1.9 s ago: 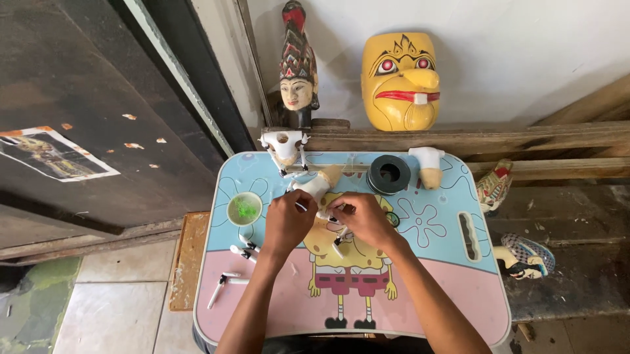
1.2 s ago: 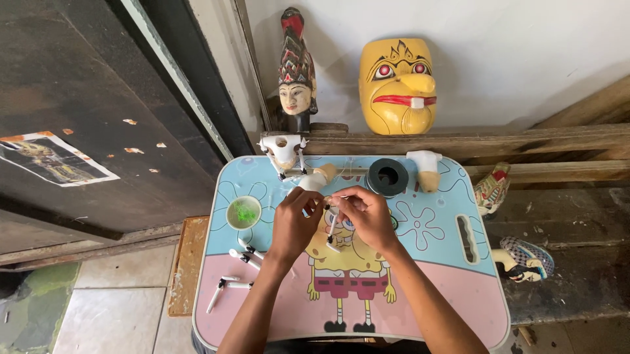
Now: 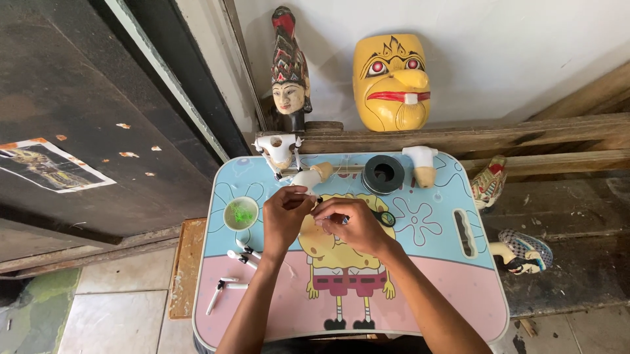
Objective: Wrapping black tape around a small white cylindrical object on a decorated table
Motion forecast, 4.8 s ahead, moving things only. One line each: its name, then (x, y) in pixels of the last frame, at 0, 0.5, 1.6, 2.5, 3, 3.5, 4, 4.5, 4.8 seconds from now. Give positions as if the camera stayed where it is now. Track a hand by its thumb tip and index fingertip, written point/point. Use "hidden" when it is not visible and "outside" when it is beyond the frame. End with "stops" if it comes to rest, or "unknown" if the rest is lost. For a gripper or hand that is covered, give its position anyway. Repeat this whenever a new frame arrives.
white jointed puppet arm with black ties: (342, 219) (338, 214) (340, 230) (344, 233) (346, 235) hidden hidden hidden hidden
right hand: (319, 222)/(315, 221) (320, 218)/(315, 215) (324, 197)/(317, 195) (322, 195)/(321, 190) (319, 191)/(318, 181) (321, 193)/(324, 177) (322, 195)/(322, 177) stops

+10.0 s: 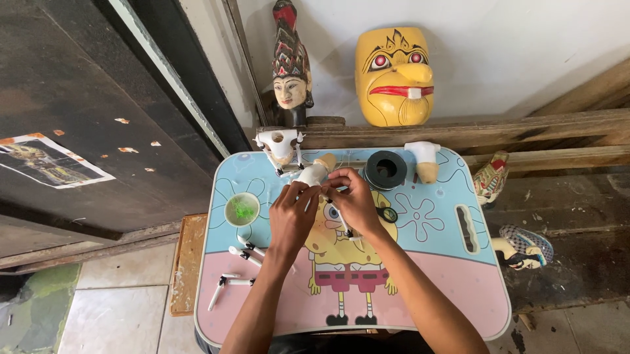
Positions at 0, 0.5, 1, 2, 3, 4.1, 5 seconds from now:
white jointed puppet arm with black ties: (346, 227) (345, 229) (354, 242) (354, 243) (354, 243) (347, 240) (347, 239)
left hand: (316, 191)/(318, 193) (314, 193)/(316, 194) (318, 201)/(319, 201) (320, 201)/(320, 201) (321, 209)/(321, 191) (323, 204)/(322, 187) (326, 206)/(324, 193)
right hand: (321, 191)/(328, 178) (320, 194)/(324, 182) (327, 200)/(323, 189) (325, 204)/(318, 193) (326, 201)/(320, 197) (329, 195)/(324, 195) (330, 200)/(327, 180)

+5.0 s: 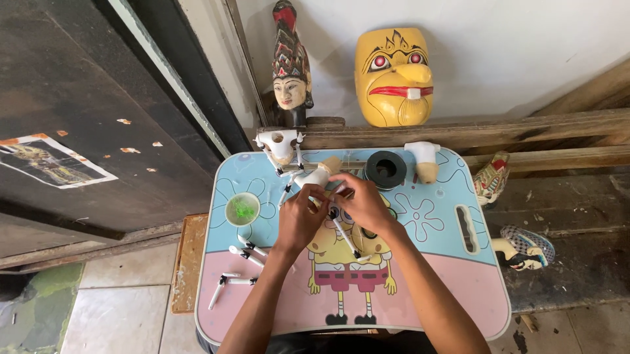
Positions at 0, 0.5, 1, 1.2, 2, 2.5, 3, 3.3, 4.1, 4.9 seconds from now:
white jointed puppet arm with black ties: (346, 238) (346, 238) (347, 238) (347, 239) (338, 226) (346, 227) (338, 207) (335, 207) (327, 190) (343, 175)
left hand: (326, 205)/(323, 193) (325, 206)/(325, 193) (325, 206)/(324, 196) (326, 207)/(325, 197) (323, 196)/(323, 188) (318, 194)/(320, 184) (318, 190)/(318, 182) (316, 196)/(316, 187) (318, 189)/(310, 190) (320, 195)/(315, 194)
right hand: (330, 199)/(327, 179) (352, 175)/(346, 164) (335, 197)/(334, 196) (339, 202)/(341, 200) (329, 195)/(326, 199) (326, 202)/(322, 203) (322, 209)/(318, 210) (322, 215)/(320, 214) (327, 209)/(323, 207) (329, 211)/(329, 208)

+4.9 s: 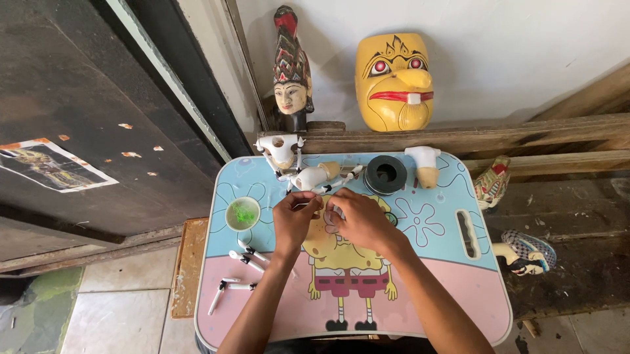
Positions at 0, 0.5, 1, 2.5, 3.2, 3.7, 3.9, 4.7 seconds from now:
white jointed puppet arm with black ties: (342, 181) (342, 181) (342, 181) (334, 192) (332, 187) (333, 190) (331, 195) (330, 196)
left hand: (320, 199)/(315, 198) (318, 198)/(313, 195) (314, 202)/(311, 198) (305, 193)/(310, 197) stops
right hand: (330, 215)/(329, 212) (333, 210)/(334, 208) (329, 200)/(330, 197) (320, 186)/(318, 184) (315, 186)/(320, 171) (320, 188)/(317, 172) (327, 190)/(317, 178) (326, 193)/(324, 190)

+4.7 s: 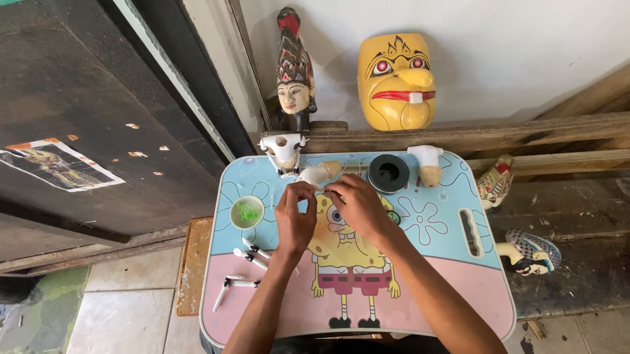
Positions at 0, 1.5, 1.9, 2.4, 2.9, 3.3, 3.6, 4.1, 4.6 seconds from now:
right hand: (329, 193)/(327, 189) (323, 194)/(315, 187) (322, 190)/(323, 180) (320, 189)/(316, 182) (319, 188)/(317, 184) (318, 189)/(319, 186) (319, 191)/(316, 191) stops

